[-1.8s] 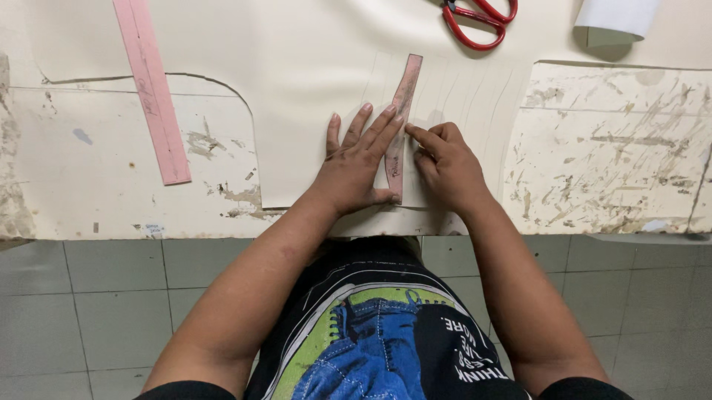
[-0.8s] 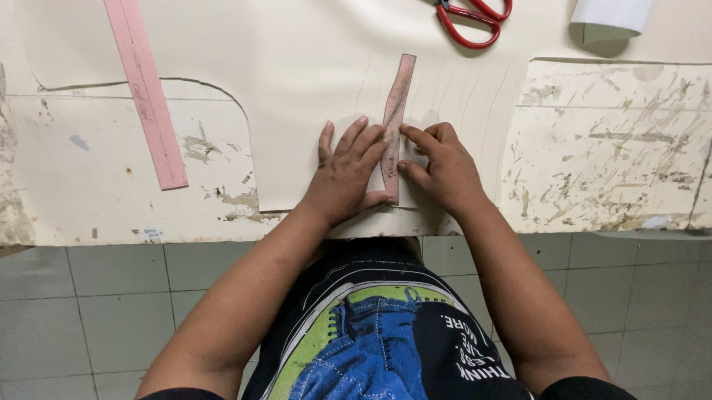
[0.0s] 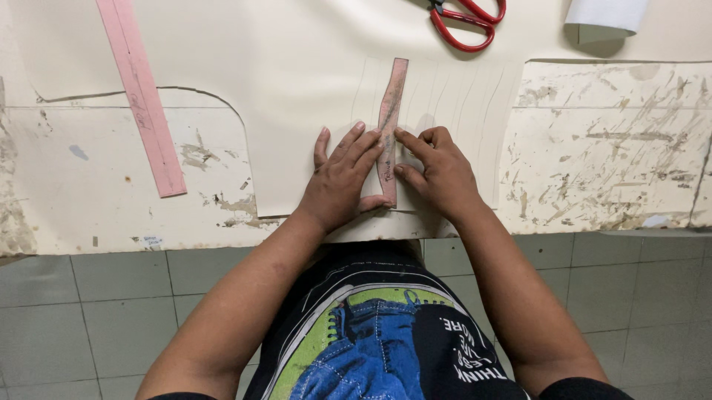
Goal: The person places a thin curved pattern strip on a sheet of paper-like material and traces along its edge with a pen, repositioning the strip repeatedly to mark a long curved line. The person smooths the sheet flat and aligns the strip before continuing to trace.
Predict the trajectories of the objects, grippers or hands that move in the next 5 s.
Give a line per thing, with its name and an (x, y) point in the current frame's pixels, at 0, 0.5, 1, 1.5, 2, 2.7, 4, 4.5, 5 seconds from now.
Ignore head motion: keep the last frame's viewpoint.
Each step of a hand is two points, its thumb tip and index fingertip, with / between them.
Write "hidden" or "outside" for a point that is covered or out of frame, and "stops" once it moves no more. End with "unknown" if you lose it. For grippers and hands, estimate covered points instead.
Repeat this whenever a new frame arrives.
curved pink pattern strip: (388, 132) (389, 132) (389, 130) (387, 123) (388, 125) (388, 124) (334, 134) (339, 132) (360, 139)
small thin pen: hidden hidden hidden (388, 117) (401, 70) (393, 101) (398, 192) stops
left hand: (390, 206)/(380, 145) (390, 206)/(381, 146) (387, 189)/(385, 151) (392, 184)/(390, 150) (392, 180)/(386, 157) (390, 179)/(387, 155) (337, 208)/(328, 139) (342, 201)/(333, 138) (355, 208)/(354, 145)
right hand: (399, 170)/(398, 132) (399, 169)/(399, 132) (425, 118)/(421, 108) (391, 118)/(393, 113) (398, 75)/(405, 69) (395, 102)/(398, 97) (396, 193)/(395, 184) (402, 193)/(401, 182) (397, 190)/(397, 178)

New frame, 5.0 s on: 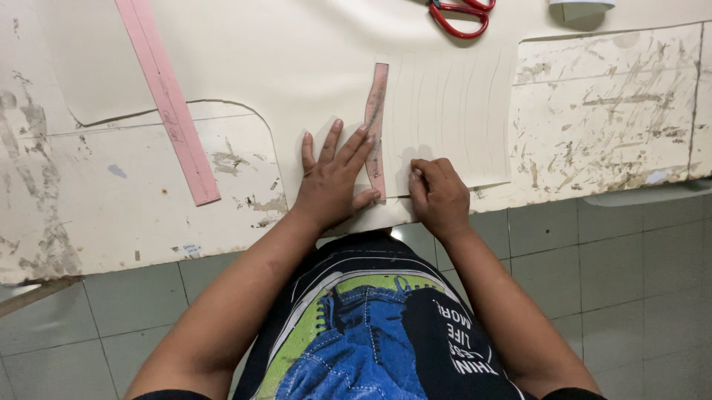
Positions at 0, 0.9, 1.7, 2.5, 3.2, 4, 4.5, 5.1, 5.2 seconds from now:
small thin pen: (418, 172) (400, 179) (429, 173) (400, 194) (414, 179) (410, 171) (389, 176) (380, 155) (384, 169)
left hand: (376, 198)/(369, 138) (381, 189)/(373, 131) (381, 190)/(369, 132) (381, 187)/(368, 132) (383, 190)/(369, 131) (384, 191)/(370, 132) (385, 189)/(372, 125) stops
right hand: (415, 175)/(414, 163) (392, 185)/(392, 156) (423, 180)/(423, 158) (392, 201)/(393, 176) (414, 184)/(413, 170) (414, 171)/(411, 172) (391, 180)/(392, 176) (381, 159)/(380, 153) (385, 175)/(384, 170)

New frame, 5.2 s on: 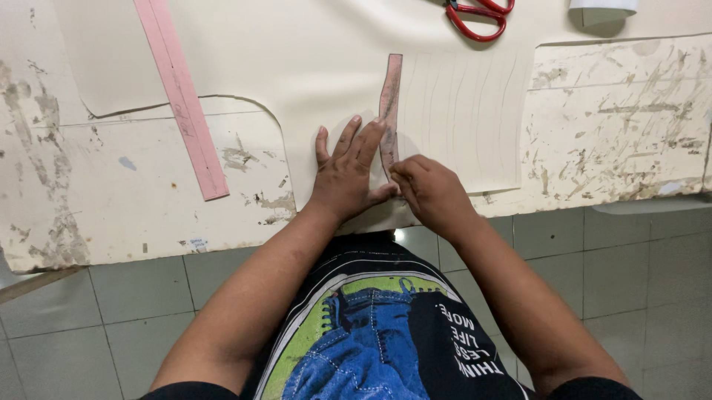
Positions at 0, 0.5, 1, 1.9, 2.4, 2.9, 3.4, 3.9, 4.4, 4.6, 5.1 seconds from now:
curved pink pattern strip: (389, 124) (388, 124) (374, 127) (362, 126) stops
small thin pen: (393, 171) (398, 196) (414, 200) (416, 200) (418, 201) (417, 201) (418, 199) (417, 200) (417, 199) (417, 199) (373, 128)
left hand: (398, 192)/(382, 126) (394, 199)/(388, 145) (383, 201)/(374, 145) (373, 200)/(359, 143) (369, 196)/(357, 141) (371, 197)/(356, 141) (368, 195)/(357, 141) (368, 195)/(358, 140) (368, 194)/(359, 140) (369, 194)/(359, 139) (381, 176)/(364, 144)
right hand: (394, 177)/(393, 172) (398, 203)/(400, 197) (415, 206)/(412, 191) (412, 207)/(414, 193) (413, 206)/(414, 192) (413, 206)/(414, 192) (413, 206)/(415, 193) (412, 206)/(415, 191) (413, 206)/(415, 192) (413, 205)/(415, 192) (379, 127)/(378, 124)

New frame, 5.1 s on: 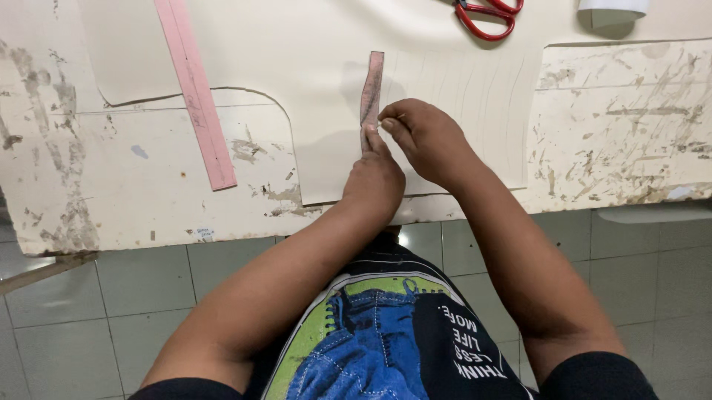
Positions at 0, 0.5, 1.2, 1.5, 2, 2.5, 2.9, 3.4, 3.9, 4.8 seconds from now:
curved pink pattern strip: (368, 119) (369, 108) (372, 111) (372, 102) (375, 93) (374, 99) (376, 117) stops
small thin pen: (380, 122) (361, 130) (368, 77) (373, 61) (375, 47) (387, 48) (384, 88) (386, 153) (388, 196) (391, 201)
left hand: (387, 173)/(371, 141) (392, 189)/(390, 165) (381, 162)/(373, 130) (376, 156)/(376, 131) (376, 144)/(382, 112) (369, 149)/(378, 118) (375, 177)/(376, 113) (376, 183)/(372, 120) stops
right hand: (386, 122)/(386, 119) (363, 133)/(363, 131) (369, 76)/(371, 78) (374, 59)/(376, 58) (378, 45)/(378, 44) (389, 45)/(392, 45) (385, 88)/(388, 87) (388, 157)/(388, 152) (395, 202)/(396, 198) (400, 207)/(397, 202)

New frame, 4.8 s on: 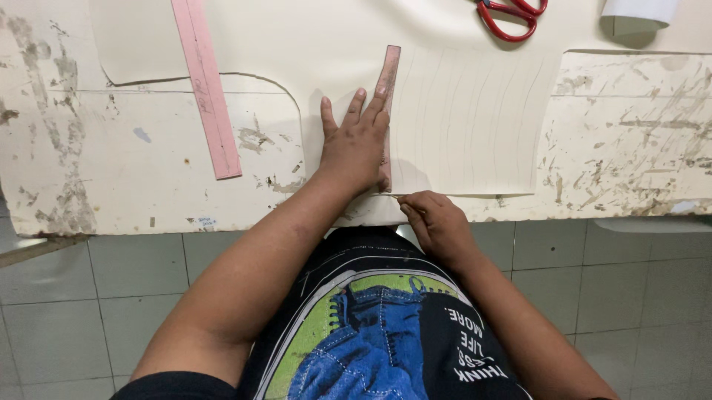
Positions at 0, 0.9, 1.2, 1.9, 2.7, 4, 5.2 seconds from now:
curved pink pattern strip: (385, 117) (385, 117) (385, 118) (384, 118) (374, 118) (470, 122) (473, 118)
small thin pen: (397, 200) (392, 195) (386, 195) (380, 142) (530, 185) (536, 180) (547, 177)
left hand: (381, 186)/(383, 114) (383, 161)/(383, 115) (377, 157)/(381, 120) (370, 128)/(380, 120) (371, 150)/(375, 113) (463, 167)/(468, 116) (467, 160)/(469, 110)
right hand: (406, 207)/(403, 201) (398, 204)/(397, 197) (393, 203)/(391, 196) (383, 147)/(382, 140) (524, 190)/(530, 176) (532, 183)/(535, 173) (542, 179)/(544, 166)

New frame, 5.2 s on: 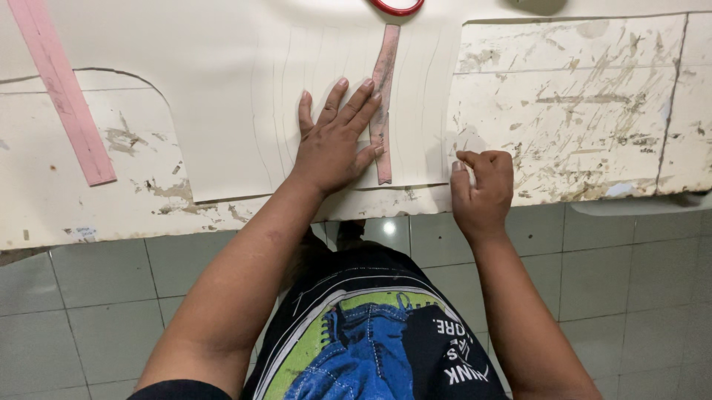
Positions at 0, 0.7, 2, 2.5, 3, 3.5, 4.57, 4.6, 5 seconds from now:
curved pink pattern strip: (380, 104) (381, 104) (357, 105) (246, 118) (242, 121) (245, 121) (250, 116) stops
small thin pen: (464, 164) (406, 148) (459, 171) (464, 169) (465, 175) (466, 173) stops
left hand: (379, 151)/(376, 96) (379, 152)/(376, 96) (360, 150)/(352, 97) (266, 166)/(242, 115) (252, 169)/(237, 116) (254, 174)/(239, 116) (255, 171)/(243, 112) stops
right hand: (459, 167)/(461, 153) (403, 152)/(400, 144) (455, 172)/(458, 158) (459, 172)/(462, 159) (461, 174)/(468, 164) (470, 170)/(473, 159) stops

